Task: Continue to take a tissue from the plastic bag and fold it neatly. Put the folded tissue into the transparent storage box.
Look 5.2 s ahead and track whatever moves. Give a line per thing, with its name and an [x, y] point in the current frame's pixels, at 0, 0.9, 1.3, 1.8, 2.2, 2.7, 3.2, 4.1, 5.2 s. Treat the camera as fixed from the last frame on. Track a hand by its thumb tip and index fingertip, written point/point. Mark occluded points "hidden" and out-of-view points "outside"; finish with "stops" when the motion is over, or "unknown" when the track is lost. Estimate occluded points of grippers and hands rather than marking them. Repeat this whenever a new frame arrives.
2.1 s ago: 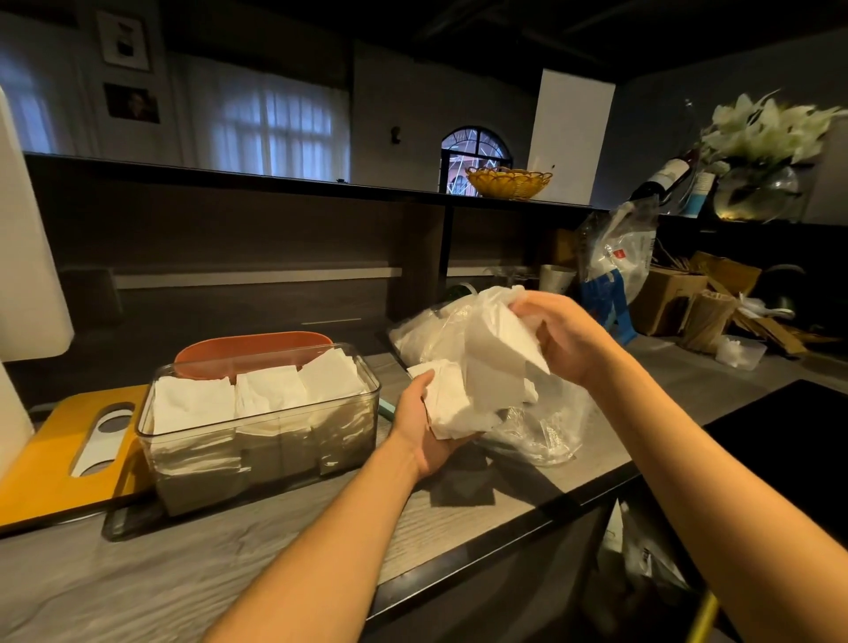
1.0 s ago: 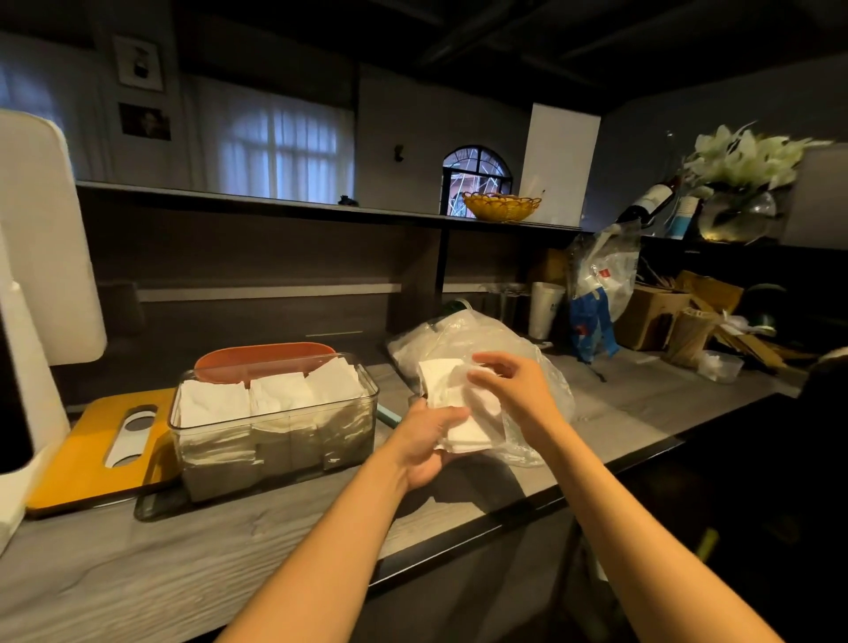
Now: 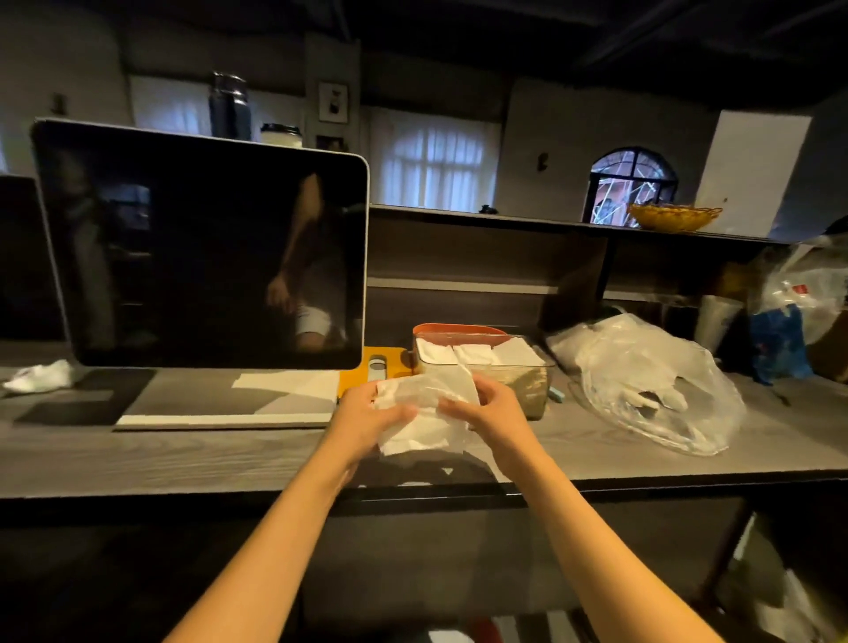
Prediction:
stack of white tissues: [427, 411] [378, 421] [377, 420] [378, 424] [416, 360] [438, 325] [436, 343] [437, 350] [437, 350]
left hand: [419, 404]/[412, 385] [351, 382]/[350, 385] [343, 388]/[346, 387] [354, 367]/[366, 399] [399, 327]/[395, 322] [430, 320]/[431, 320] [402, 320]/[408, 332] [399, 292]/[413, 307] [610, 338]/[625, 345]
right hand: [435, 397]/[442, 375] [393, 381]/[398, 378] [391, 384]/[390, 387] [394, 371]/[388, 408] [423, 323]/[424, 333] [439, 310]/[449, 318] [438, 338]/[456, 339] [429, 306]/[439, 332] [691, 350]/[656, 358]

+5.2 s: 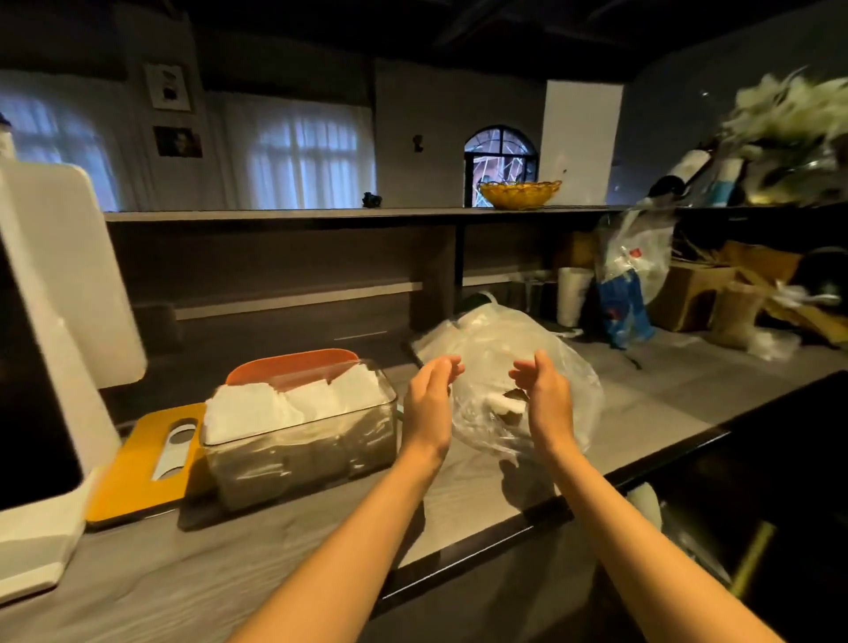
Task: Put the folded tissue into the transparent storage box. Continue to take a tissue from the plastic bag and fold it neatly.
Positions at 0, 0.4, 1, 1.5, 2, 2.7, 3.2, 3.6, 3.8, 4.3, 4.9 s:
stack of white tissues: hidden hidden [500, 355] [496, 339] [464, 347] [319, 423] [208, 492] [177, 490] [158, 516] [168, 549] [171, 504]
left hand: [449, 356]/[469, 359] [474, 326]/[481, 326] [462, 335]/[470, 340] [474, 331]/[490, 332] [463, 348]/[472, 352] [300, 410]/[306, 399] [167, 485]/[197, 467] [110, 520]/[193, 487] [146, 500]/[189, 479] [146, 520]/[194, 496] [151, 538]/[179, 516]
right hand: [539, 350]/[508, 363] [508, 328]/[493, 346] [486, 349]/[501, 348] [510, 314]/[502, 324] [488, 326]/[472, 333] [319, 413]/[315, 407] [190, 496]/[215, 473] [176, 487]/[190, 466] [161, 489]/[163, 492] [153, 474]/[175, 468] [193, 412]/[201, 394]

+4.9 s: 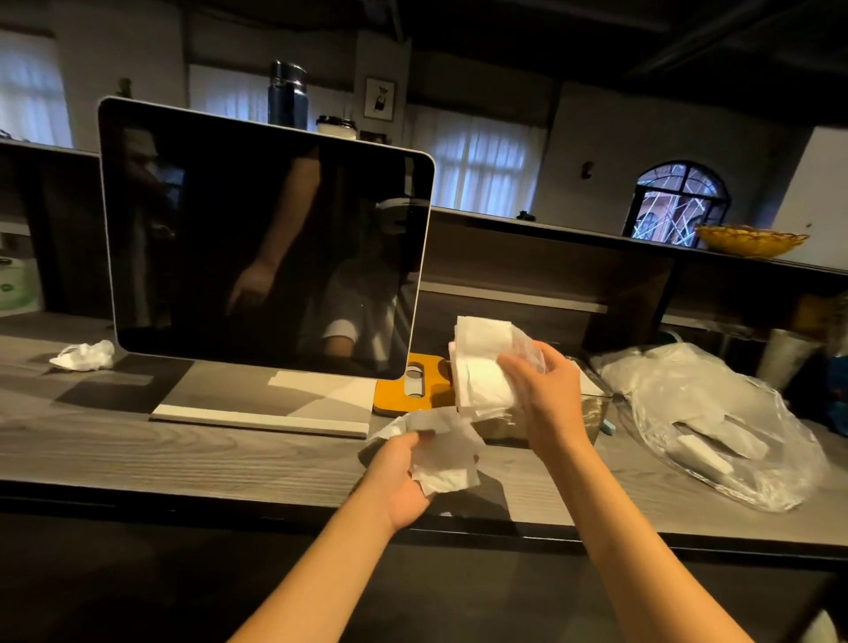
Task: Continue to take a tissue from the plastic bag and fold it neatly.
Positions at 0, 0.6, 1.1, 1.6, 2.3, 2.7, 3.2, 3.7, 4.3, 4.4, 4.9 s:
stack of white tissues: [458, 411] [431, 441] [446, 433] [434, 448] [448, 435] [452, 446] [454, 444] [449, 448] [436, 436] [436, 434] [447, 436]
left hand: [435, 430]/[442, 425] [437, 417]/[437, 418] [424, 409]/[442, 404] [411, 409]/[429, 414] [441, 409]/[443, 408] [423, 402]/[460, 406] [410, 394]/[468, 410] [404, 396]/[455, 414] [443, 424]/[436, 411] [435, 419]/[428, 407] [417, 396]/[455, 403]
right hand: [499, 351]/[506, 341] [445, 419]/[457, 404] [447, 424]/[458, 409] [523, 382]/[528, 370] [502, 373]/[491, 369] [467, 394]/[482, 367] [460, 384]/[468, 378] [483, 346]/[483, 347] [481, 395]/[473, 394] [481, 388]/[476, 389] [468, 382]/[472, 382]

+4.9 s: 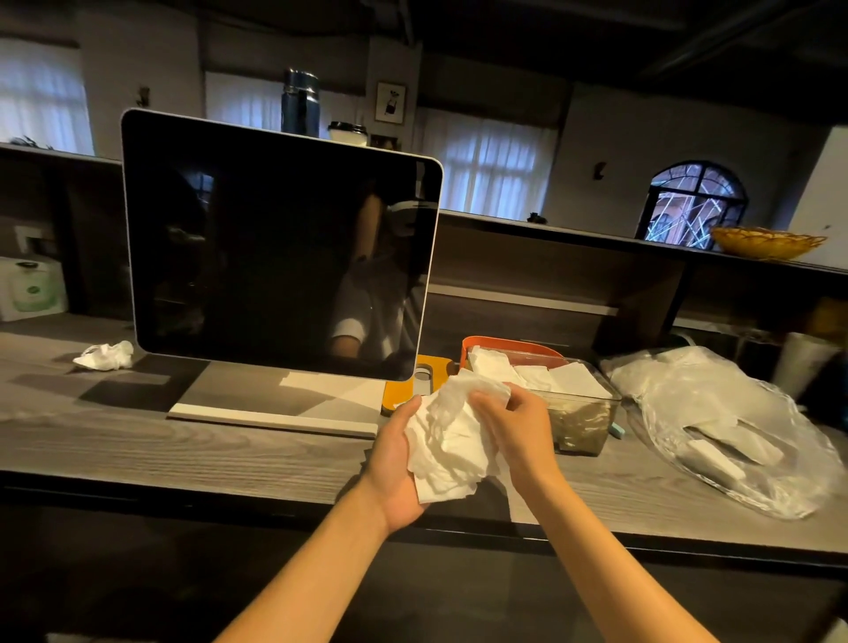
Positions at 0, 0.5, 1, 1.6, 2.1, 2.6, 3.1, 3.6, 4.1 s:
stack of white tissues: [453, 437] [445, 437] [443, 441] [454, 436] [447, 439] [458, 446] [453, 448] [455, 453] [501, 388]
left hand: [423, 398]/[461, 405] [408, 396]/[446, 406] [447, 411]/[449, 409] [462, 433]/[463, 404] [442, 422]/[429, 397] [429, 391]/[432, 399] [421, 401]/[428, 401] [430, 395]/[436, 429] [423, 376]/[452, 407]
right hand: [474, 384]/[478, 384] [486, 356]/[477, 355] [469, 382]/[456, 391] [461, 401]/[462, 391] [455, 423]/[462, 402] [480, 396]/[474, 401] [485, 412]/[480, 408] [484, 400]/[465, 430] [507, 385]/[515, 365]

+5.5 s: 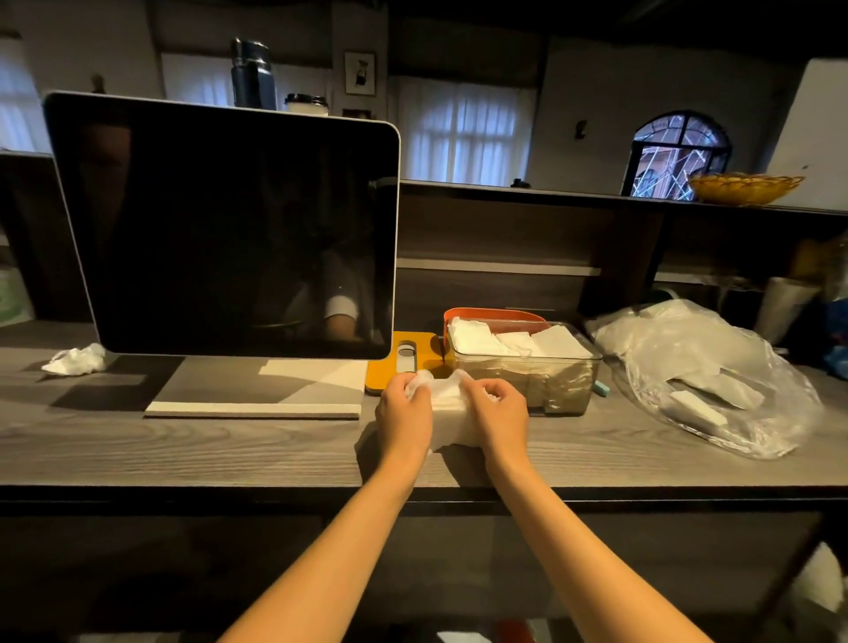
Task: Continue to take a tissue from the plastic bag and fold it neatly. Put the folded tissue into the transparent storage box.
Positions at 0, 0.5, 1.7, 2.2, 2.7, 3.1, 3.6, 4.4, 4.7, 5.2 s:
stack of white tissues: [447, 408] [446, 419] [508, 321] [526, 326] [515, 339] [501, 344] stops
bunch of white tissues: hidden hidden hidden hidden hidden hidden hidden [723, 374] [695, 387] [689, 390]
left hand: [417, 378]/[418, 373] [424, 378]/[430, 372] [491, 305]/[501, 308] [518, 328]/[506, 329] [505, 304]/[505, 319] [499, 278]/[486, 302] [573, 250]/[591, 262] [685, 356]/[702, 362] [683, 363]/[701, 374] [677, 374]/[686, 382]
right hand: [466, 376]/[469, 380] [459, 381]/[450, 380] [526, 310]/[515, 303] [531, 309]/[529, 306] [514, 324]/[517, 316] [511, 295]/[513, 319] [620, 259]/[595, 266] [730, 380]/[719, 377] [705, 372]/[694, 374] [711, 373]/[709, 364]

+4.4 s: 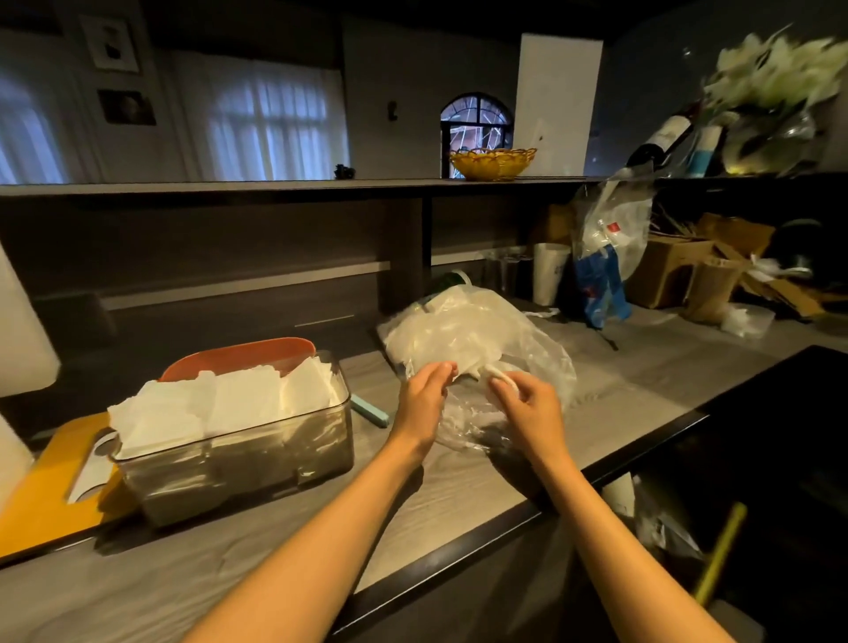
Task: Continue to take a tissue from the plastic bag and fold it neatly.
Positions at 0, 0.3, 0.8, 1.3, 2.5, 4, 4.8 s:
bunch of white tissues: [485, 375] [466, 393] [462, 398] [464, 400] [439, 347] [454, 326] [438, 379]
translucent plastic bag: [477, 358] [477, 358] [477, 358] [477, 358] [477, 358] [486, 390] [476, 354]
left hand: [446, 364]/[465, 366] [450, 370]/[471, 376] [448, 382]/[458, 388] [435, 365]/[451, 381] [428, 330]/[433, 339] [407, 354]/[423, 355] [431, 380]/[428, 371]
right hand: [493, 379]/[482, 379] [474, 372]/[464, 378] [476, 374]/[475, 363] [484, 371]/[476, 366] [459, 317]/[456, 329] [491, 277]/[487, 283] [435, 366]/[452, 372]

